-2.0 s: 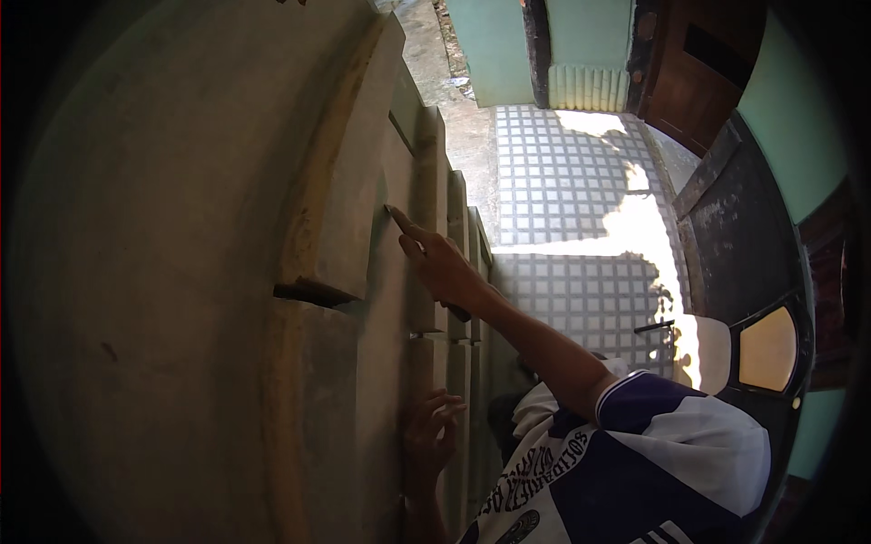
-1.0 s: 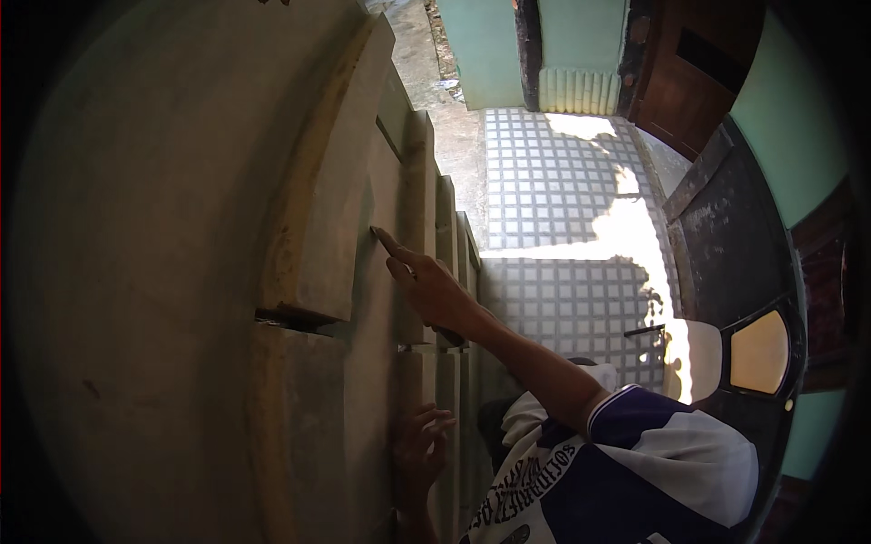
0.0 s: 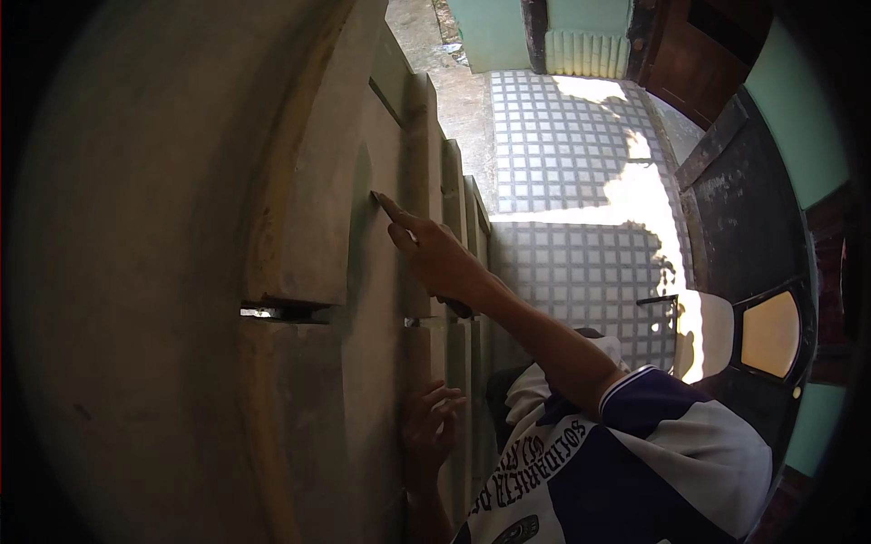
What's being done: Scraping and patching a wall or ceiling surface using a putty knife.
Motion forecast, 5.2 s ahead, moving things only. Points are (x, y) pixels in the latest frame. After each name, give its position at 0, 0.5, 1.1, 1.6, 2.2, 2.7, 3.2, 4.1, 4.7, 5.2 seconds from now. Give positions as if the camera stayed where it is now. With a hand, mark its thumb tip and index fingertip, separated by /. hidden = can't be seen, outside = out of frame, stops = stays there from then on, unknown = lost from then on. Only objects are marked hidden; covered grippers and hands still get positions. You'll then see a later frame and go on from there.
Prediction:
putty knife with dark handle: (411, 237) (412, 236) (412, 218) (410, 224) (407, 207) (409, 226) (408, 228) (413, 228) (418, 243) (419, 242)
right hand: (391, 221)/(379, 188) (390, 224)/(375, 194) (390, 213)/(378, 185) (388, 211)/(381, 182) (388, 201)/(378, 172) (389, 219)/(380, 190) (386, 215)/(376, 185) (408, 222)/(388, 193) (401, 240)/(385, 194) (417, 270)/(389, 197)

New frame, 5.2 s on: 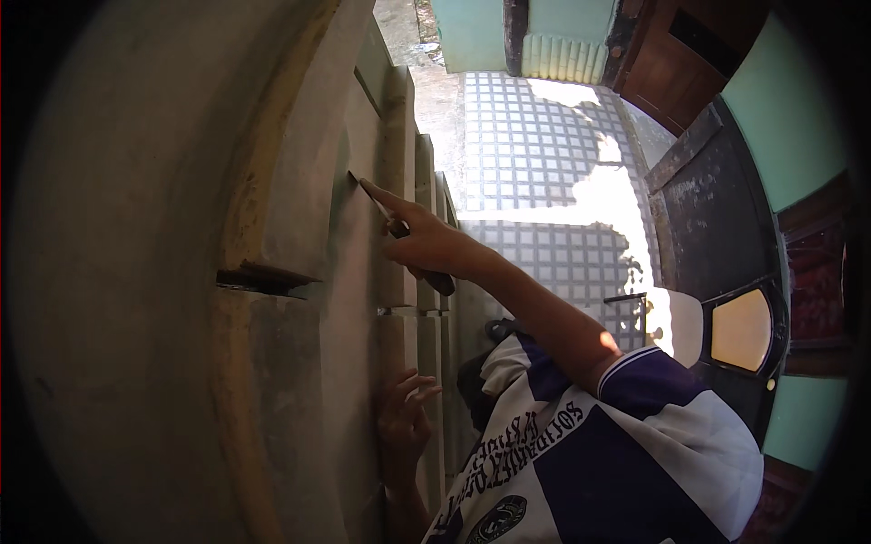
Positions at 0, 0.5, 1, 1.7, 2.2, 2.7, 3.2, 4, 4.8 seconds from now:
putty knife with dark handle: (395, 226) (424, 234) (409, 240) (394, 235) (396, 231) (387, 205) (399, 219) (399, 214) (386, 181)
right hand: (392, 253)/(366, 180) (396, 218)/(384, 192) (391, 214)/(376, 189) (376, 226)/(362, 184) (381, 227)/(365, 181) (373, 202)/(361, 164) (383, 208)/(370, 162) (379, 208)/(364, 172) (377, 179)/(362, 145)

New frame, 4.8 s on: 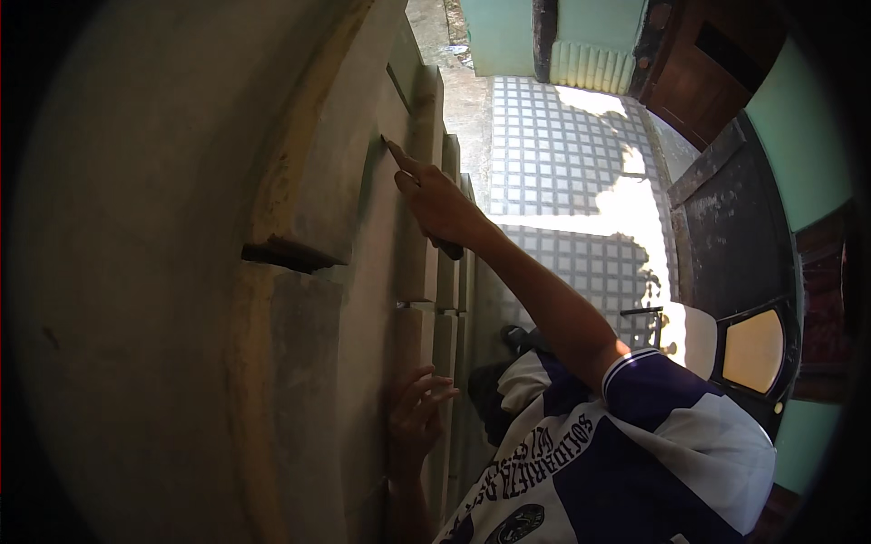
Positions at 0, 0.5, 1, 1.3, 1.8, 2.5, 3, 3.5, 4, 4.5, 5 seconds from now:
putty knife with dark handle: (415, 182) (422, 214) (412, 179) (417, 187) (418, 195) (414, 186) (399, 182) (401, 150) (403, 183) (404, 151) (417, 193)
left hand: (430, 398)/(455, 390) (434, 402)/(457, 394) (432, 396)/(456, 387) (432, 398)/(455, 390) (434, 399)/(454, 393) (431, 397)/(454, 388) (416, 365)/(436, 355) (415, 344)/(433, 337) (428, 359)/(436, 336) (432, 379)/(433, 357) (425, 390)/(417, 370)
right hand: (406, 180)/(393, 145) (403, 205)/(390, 170) (402, 174)/(392, 143) (405, 185)/(393, 152) (403, 187)/(391, 149) (405, 185)/(396, 150) (385, 176)/(377, 146) (388, 143)/(382, 119) (386, 174)/(378, 143) (388, 143)/(379, 113) (400, 186)/(382, 149)

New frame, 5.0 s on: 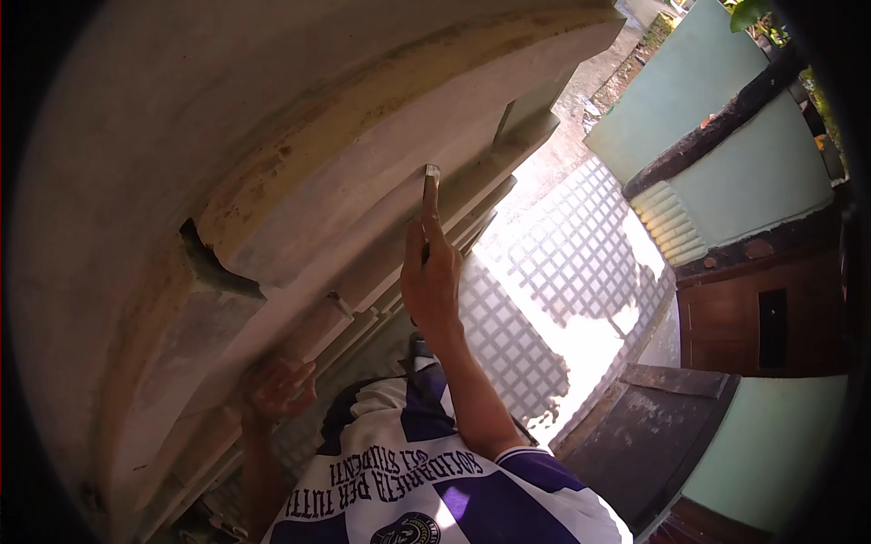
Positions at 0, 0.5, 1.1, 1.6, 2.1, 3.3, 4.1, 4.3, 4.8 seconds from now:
putty knife with dark handle: (426, 245) (418, 243) (418, 256) (430, 232) (450, 215) (444, 235) (369, 327) (353, 330) (336, 348)
left hand: (303, 380)/(308, 365) (283, 380)/(277, 372) (267, 377)/(260, 367) (252, 369)/(252, 356) (252, 365)/(251, 356) (258, 364)/(259, 350) (284, 402)/(299, 402) (258, 446)/(275, 450) (194, 455)/(206, 459)
right hand: (419, 223)/(436, 175) (406, 231)/(429, 180) (407, 239)/(427, 190) (412, 220)/(438, 167) (440, 192)/(459, 146) (434, 216)/(451, 165) (355, 314)/(360, 261) (340, 315)/(350, 263) (333, 330)/(345, 282)

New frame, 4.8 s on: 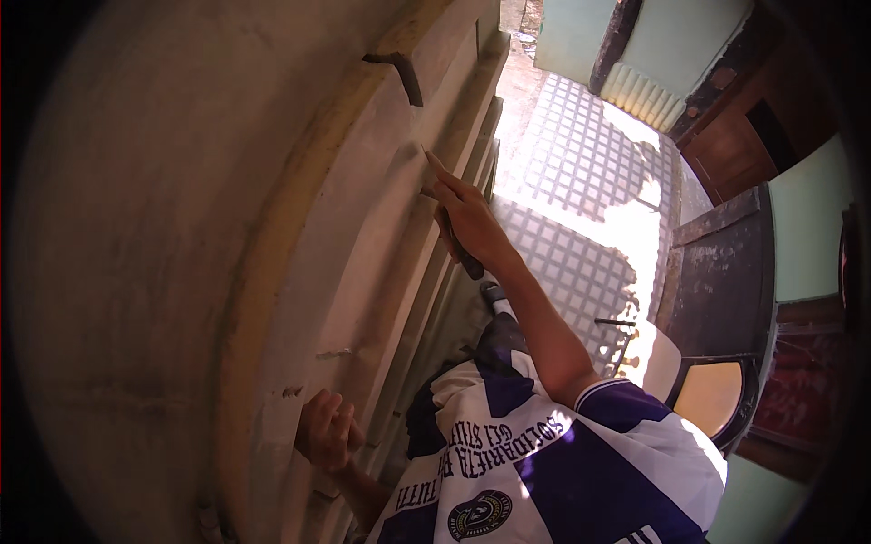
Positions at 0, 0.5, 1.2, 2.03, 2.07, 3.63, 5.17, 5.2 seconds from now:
putty knife with dark handle: (444, 212) (435, 209) (422, 233) (442, 159) (442, 158) (448, 163) (456, 159) (456, 156)
left hand: (330, 412)/(346, 408) (336, 422)/(331, 413) (336, 424)/(328, 417) (334, 420)/(328, 411) (332, 419)/(326, 411) (333, 401)/(326, 391) (340, 404)/(330, 393) (343, 399)/(333, 389)
right hand: (438, 186)/(429, 158) (426, 188)/(419, 161) (407, 210)/(410, 172) (428, 154)/(432, 126) (431, 149)/(434, 124) (439, 145)/(434, 121) (443, 139)/(441, 112) (443, 137)/(443, 107)

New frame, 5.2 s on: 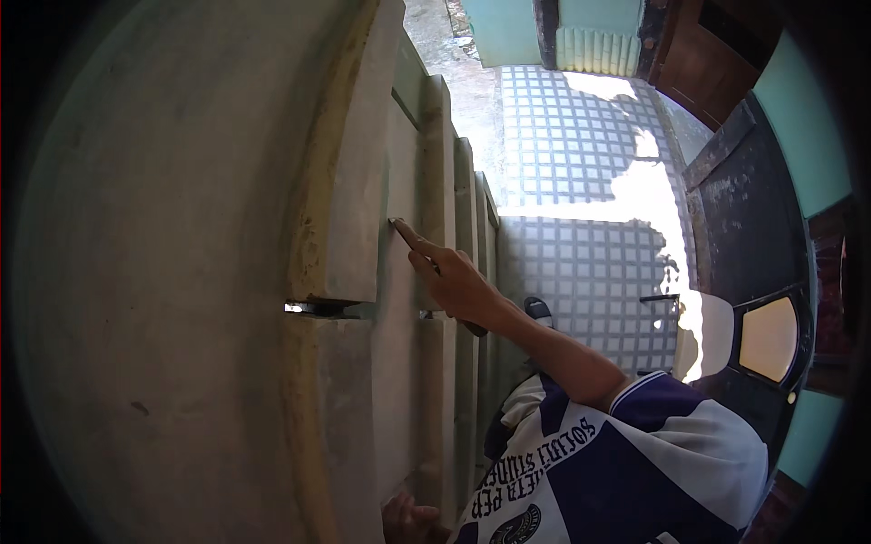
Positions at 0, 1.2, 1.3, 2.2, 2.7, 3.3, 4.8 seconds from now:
putty knife with dark handle: (433, 267) (421, 227) (428, 255) (428, 218) (432, 229) (416, 202) (429, 219)
left hand: (416, 506)/(405, 499) (421, 513)/(407, 502) (420, 507)/(405, 498) (400, 512)/(388, 508) (411, 497)/(396, 492) (387, 491)/(375, 484) (408, 508)/(406, 505)
right hand: (411, 254)/(398, 217) (402, 215)/(399, 185) (406, 240)/(400, 209) (407, 206)/(396, 174) (409, 217)/(405, 181) (408, 192)/(395, 155) (417, 207)/(406, 174)

